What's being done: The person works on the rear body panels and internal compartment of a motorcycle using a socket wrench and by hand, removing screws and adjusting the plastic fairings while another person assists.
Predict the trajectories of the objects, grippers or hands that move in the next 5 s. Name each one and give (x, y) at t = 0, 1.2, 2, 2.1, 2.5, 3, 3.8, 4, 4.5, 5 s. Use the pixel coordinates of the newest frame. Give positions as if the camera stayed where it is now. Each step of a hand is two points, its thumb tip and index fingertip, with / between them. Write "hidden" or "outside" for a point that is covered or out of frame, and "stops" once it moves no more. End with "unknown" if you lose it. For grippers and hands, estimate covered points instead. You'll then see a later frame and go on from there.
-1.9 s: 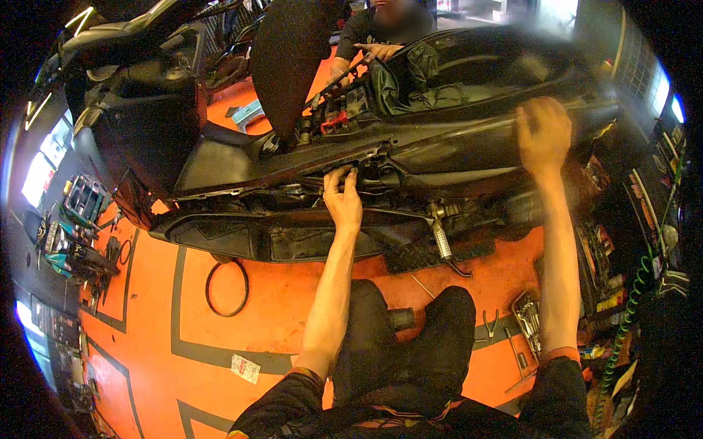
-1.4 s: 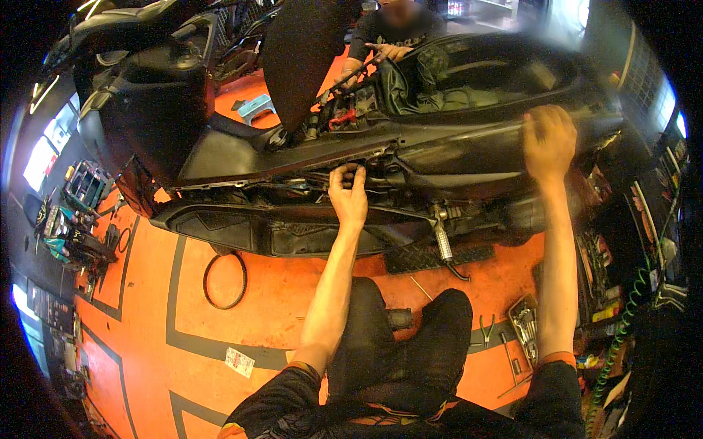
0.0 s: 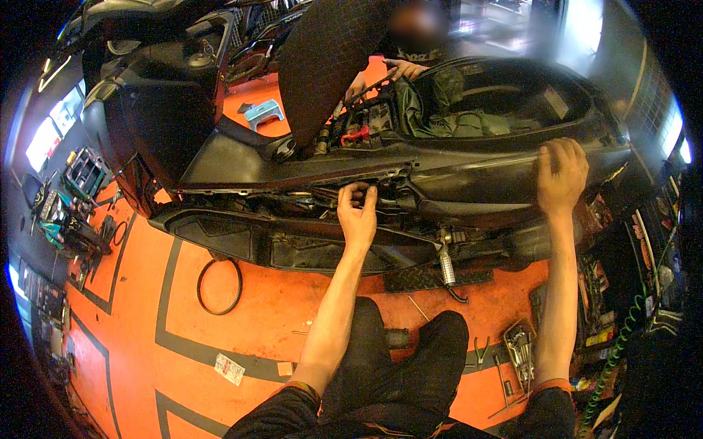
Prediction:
left hand: (369, 190)/(366, 186) (374, 184)/(367, 183) (372, 186)/(365, 184) (372, 185)/(366, 183) (373, 185)/(363, 183) (374, 186)/(367, 186) (379, 199)/(359, 189) (380, 201)/(358, 186) (385, 210)/(361, 183) (387, 216)/(367, 184)

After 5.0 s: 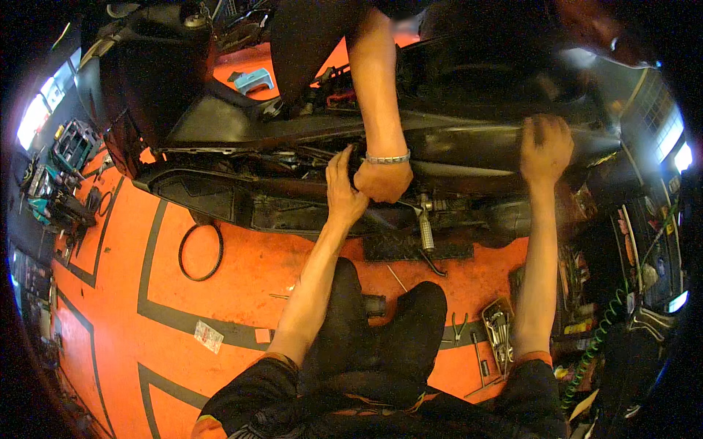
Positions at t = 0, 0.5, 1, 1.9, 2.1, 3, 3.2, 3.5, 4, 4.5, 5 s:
left hand: (369, 180)/(350, 147) (360, 176)/(345, 155) (369, 180)/(346, 153) (398, 183)/(391, 185) (397, 183)/(393, 186) (353, 180)/(341, 162) (359, 177)/(345, 161) (355, 176)/(341, 154) (361, 186)/(342, 154) (358, 181)/(340, 151) (356, 185)/(353, 151)
right hand: (528, 121)/(539, 117) (526, 121)/(537, 118) (526, 120)/(538, 117) (527, 119)/(539, 115) (527, 118)/(538, 115) (525, 119)/(535, 114) (529, 120)/(537, 116) (523, 121)/(532, 119) (524, 120)/(532, 118) (527, 121)/(534, 112) (466, 307)/(477, 301)

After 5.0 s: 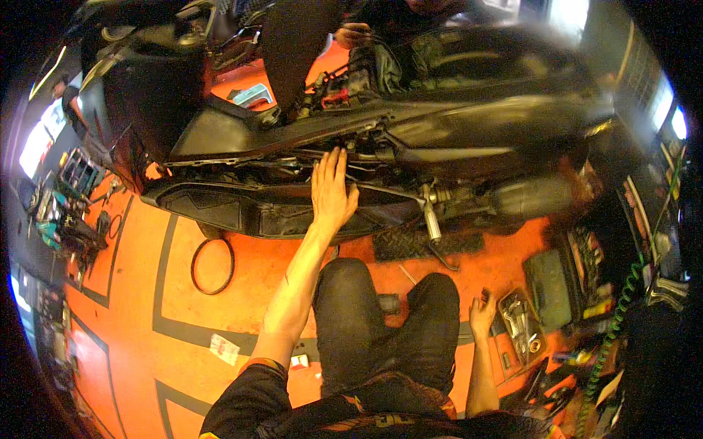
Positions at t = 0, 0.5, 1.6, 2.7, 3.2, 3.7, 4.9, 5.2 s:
metal T-handle socket wrench: (499, 356) hidden hidden (462, 357) (470, 355) (469, 344) (486, 309) (480, 310)
right hand: (478, 297)/(489, 290) (436, 326)/(439, 321) (480, 330)/(487, 322) (451, 349)/(457, 358) (462, 351)/(466, 348) (461, 342)/(468, 341) (486, 306)/(491, 309) (481, 307)/(485, 310)

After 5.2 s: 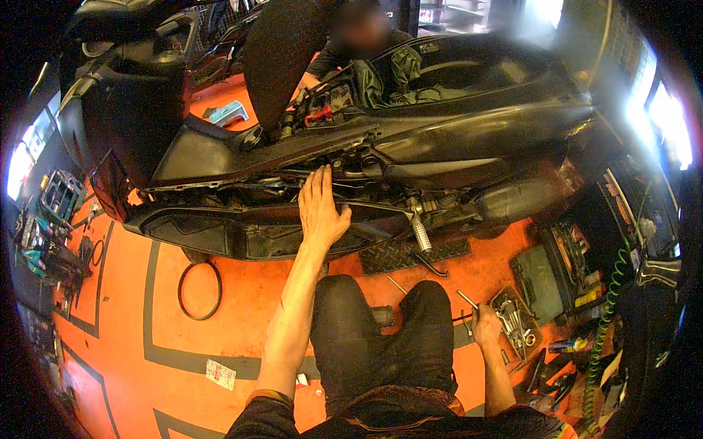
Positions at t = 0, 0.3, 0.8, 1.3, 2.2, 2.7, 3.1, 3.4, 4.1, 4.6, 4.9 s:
metal T-handle socket wrench: (477, 313) (471, 316) (471, 315) (476, 316) (477, 310) (479, 313) (480, 311) (533, 271) (283, 86) (287, 102) (283, 99)
left hand: (344, 205)/(327, 166) (346, 204)/(328, 163) (344, 202)/(330, 163) (343, 202)/(330, 163) (345, 203)/(331, 164) (344, 201)/(330, 163) (349, 200)/(335, 162) (349, 202)/(330, 162) (349, 202)/(330, 163) (348, 201)/(329, 164) (346, 168)/(329, 162)
right hand: (477, 311)/(481, 312) (468, 314)/(475, 314) (470, 316)/(475, 312) (472, 317)/(479, 314) (476, 312)/(482, 310) (475, 312)/(483, 311) (486, 308)/(492, 308) (557, 231)/(564, 240) (231, 32)/(258, 27) (233, 61)/(255, 52) (231, 63)/(245, 46)

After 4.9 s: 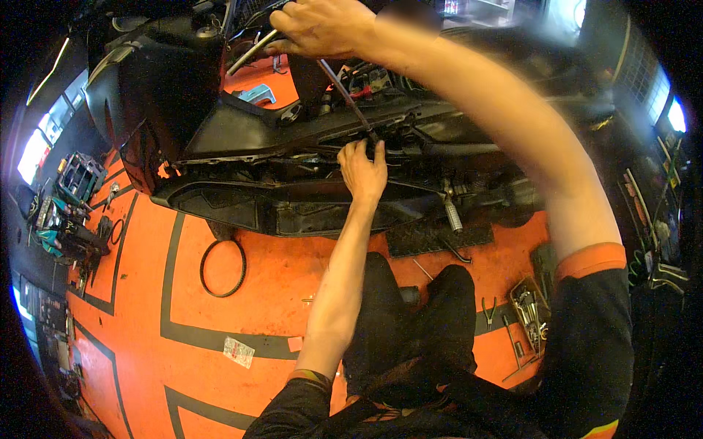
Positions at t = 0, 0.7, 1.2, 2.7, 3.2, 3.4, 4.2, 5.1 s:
metal T-handle socket wrench: (332, 75) (345, 108) (240, 66) (556, 264) (550, 301) (541, 325) (563, 350) (550, 344)
dark green raincoat: (431, 68) (431, 68) (431, 68) (431, 68) (431, 68) (431, 68) (434, 72) (497, 89)
left hand: (383, 147)/(365, 141) (385, 145)/(366, 140) (380, 150)/(365, 143) (381, 152)/(363, 146) (368, 180)/(353, 158) (374, 165)/(360, 144) (417, 62)/(412, 45) (494, 100)/(464, 72)
right hand: (281, 37)/(295, 22) (280, 1)/(286, 28) (244, 43)/(274, 34) (626, 231)/(615, 223) (549, 288)/(534, 289) (552, 330)/(538, 330) (577, 357)/(563, 363) (558, 348)/(548, 348)

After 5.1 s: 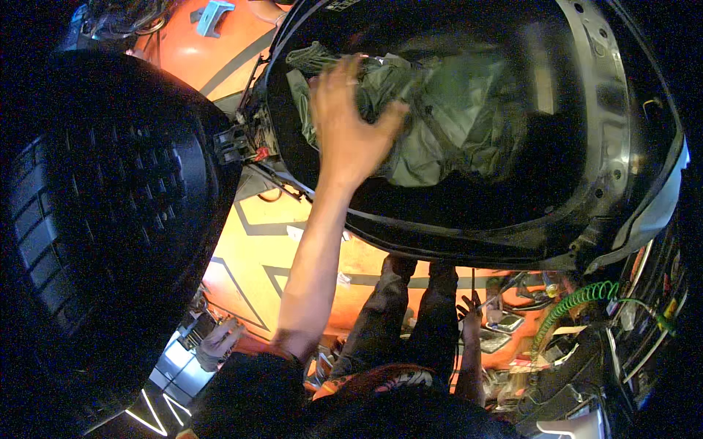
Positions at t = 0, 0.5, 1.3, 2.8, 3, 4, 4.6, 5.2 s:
dark green raincoat: (412, 115) (460, 103) (444, 111) (356, 131) (388, 120) (387, 112) (266, 105) (252, 96)
left hand: (412, 122)/(366, 64) (428, 102)/(403, 77) (432, 83)/(439, 35) (296, 192)/(290, 181) (357, 195)/(361, 185) (349, 116)/(363, 75) (200, 148)/(192, 138) (181, 144)/(178, 142)
right hand: (471, 302)/(475, 291) (479, 300)/(476, 290) (484, 294)/(481, 284) (470, 291)/(473, 281) stops

